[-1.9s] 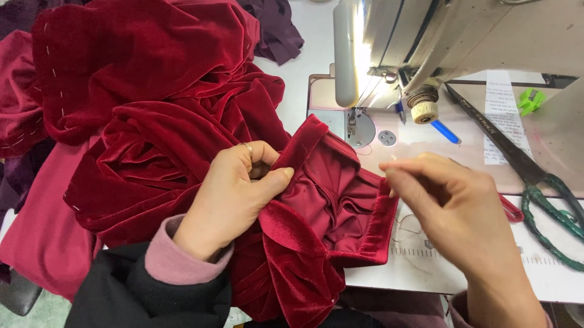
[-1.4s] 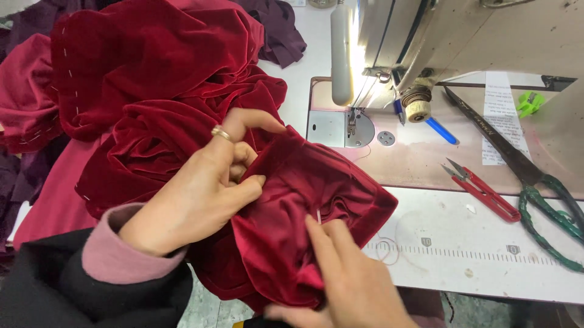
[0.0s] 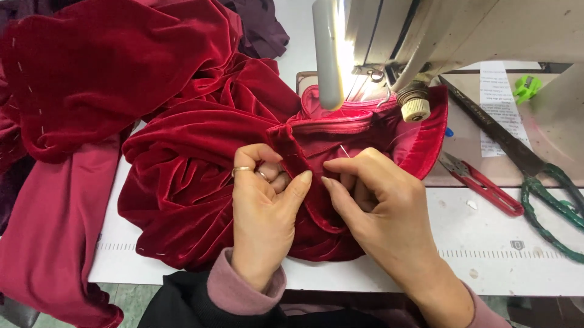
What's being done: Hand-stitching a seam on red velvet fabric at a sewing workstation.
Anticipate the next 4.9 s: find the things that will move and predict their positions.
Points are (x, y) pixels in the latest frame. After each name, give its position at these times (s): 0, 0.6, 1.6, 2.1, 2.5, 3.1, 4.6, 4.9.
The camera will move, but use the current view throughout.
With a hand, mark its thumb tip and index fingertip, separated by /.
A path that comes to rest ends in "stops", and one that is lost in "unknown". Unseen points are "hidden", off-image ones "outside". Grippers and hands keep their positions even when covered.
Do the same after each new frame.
hand sewing needle: (345, 151) (339, 145) hidden hidden hidden (325, 178) (313, 181) (313, 180)
left hand: (306, 175)/(279, 161) (313, 175)/(295, 145) (302, 171)/(271, 170) (305, 170)/(299, 139) (306, 171)/(301, 140) (307, 173)/(300, 142) (300, 173)/(290, 141) (301, 173)/(291, 141)
right hand: (325, 179)/(324, 171) (331, 165)/(319, 165) (359, 173)/(336, 140) (354, 184)/(349, 179) (343, 191)/(336, 190) (340, 185)/(329, 192) (325, 196)/(319, 201) (324, 197)/(318, 203)

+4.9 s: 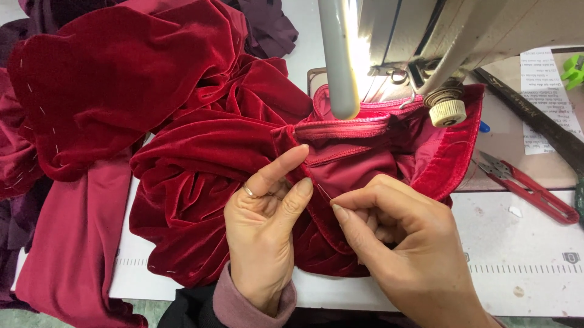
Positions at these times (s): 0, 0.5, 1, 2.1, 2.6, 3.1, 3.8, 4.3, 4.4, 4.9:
left hand: (313, 185)/(301, 149) (311, 184)/(301, 149) (312, 185)/(302, 149) (314, 185)/(303, 149) (313, 186)/(305, 150) (315, 187)/(311, 153) (313, 186)/(308, 153) (314, 186)/(307, 152) (314, 186)/(308, 152) (314, 187)/(312, 154)

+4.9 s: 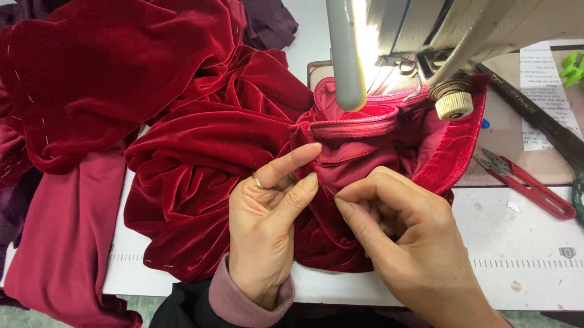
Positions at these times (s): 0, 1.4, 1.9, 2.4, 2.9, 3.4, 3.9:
hand sewing needle: (330, 191) (330, 191) (338, 203) (326, 190) hidden hidden hidden
left hand: (317, 181)/(315, 147) (318, 185)/(317, 151) (316, 188)/(303, 148) (324, 193)/(287, 177) (312, 176)/(280, 173) (311, 177)/(281, 180) (313, 181)/(294, 185)
right hand: (341, 205)/(341, 216) (339, 199)/(341, 208) (354, 213)/(358, 228) (331, 197)/(333, 191) (527, 153)/(535, 165) unknown

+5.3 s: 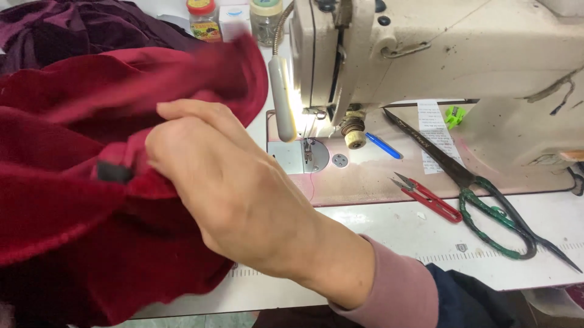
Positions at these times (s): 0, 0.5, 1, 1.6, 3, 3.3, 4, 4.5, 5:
red velvet garment: (114, 187) (216, 190) (231, 195) (230, 205) (235, 199) stops
right hand: (182, 160)/(168, 166) (319, 188)/(318, 186) (291, 221)/(287, 223) (267, 206)/(268, 214) (270, 207)/(271, 213) stops

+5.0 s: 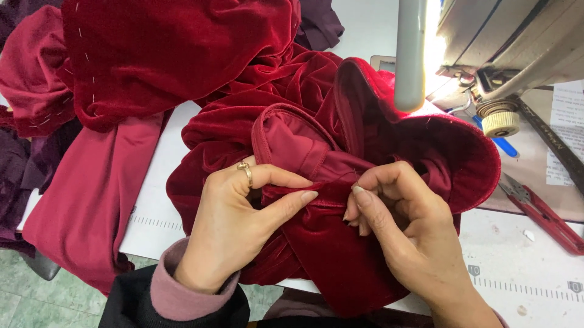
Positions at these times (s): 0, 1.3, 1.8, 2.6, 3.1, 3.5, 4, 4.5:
red velvet garment: (312, 170) (313, 180) stops
left hand: (313, 194)/(309, 186) (315, 207)/(304, 210) (318, 206)/(305, 203) (318, 213)/(310, 211) (317, 208)/(311, 216) (318, 213)/(316, 206) stops
right hand: (360, 192)/(357, 196) (343, 219)/(337, 180) (330, 214)/(335, 209) (336, 213)/(337, 212) (334, 217)/(339, 212) (335, 214)/(339, 211) (326, 196)/(342, 210) (348, 188)/(341, 206)

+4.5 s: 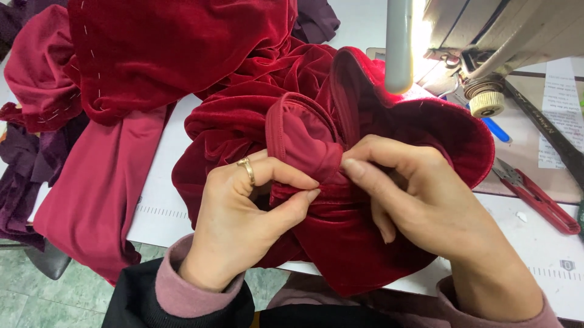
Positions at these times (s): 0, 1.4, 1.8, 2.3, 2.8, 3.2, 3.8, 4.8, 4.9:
hand sewing needle: hidden hidden hidden hidden (346, 150) (347, 151) (377, 130) (404, 109) (384, 125)
left hand: (315, 190)/(315, 189) (310, 200)/(289, 158) (320, 191)/(322, 180) (323, 193)/(327, 180) (316, 187)/(317, 179) (315, 187)/(317, 181) (312, 190)/(304, 192) (312, 178)/(308, 177) (312, 179)/(308, 179)
right hand: (345, 168)/(339, 186) (331, 188)/(336, 193) (331, 188)/(329, 191) (333, 188)/(336, 193) (345, 201)/(341, 177) (347, 199)/(342, 178) (373, 160)/(358, 158) (385, 151)/(382, 139) (376, 159)/(370, 150)

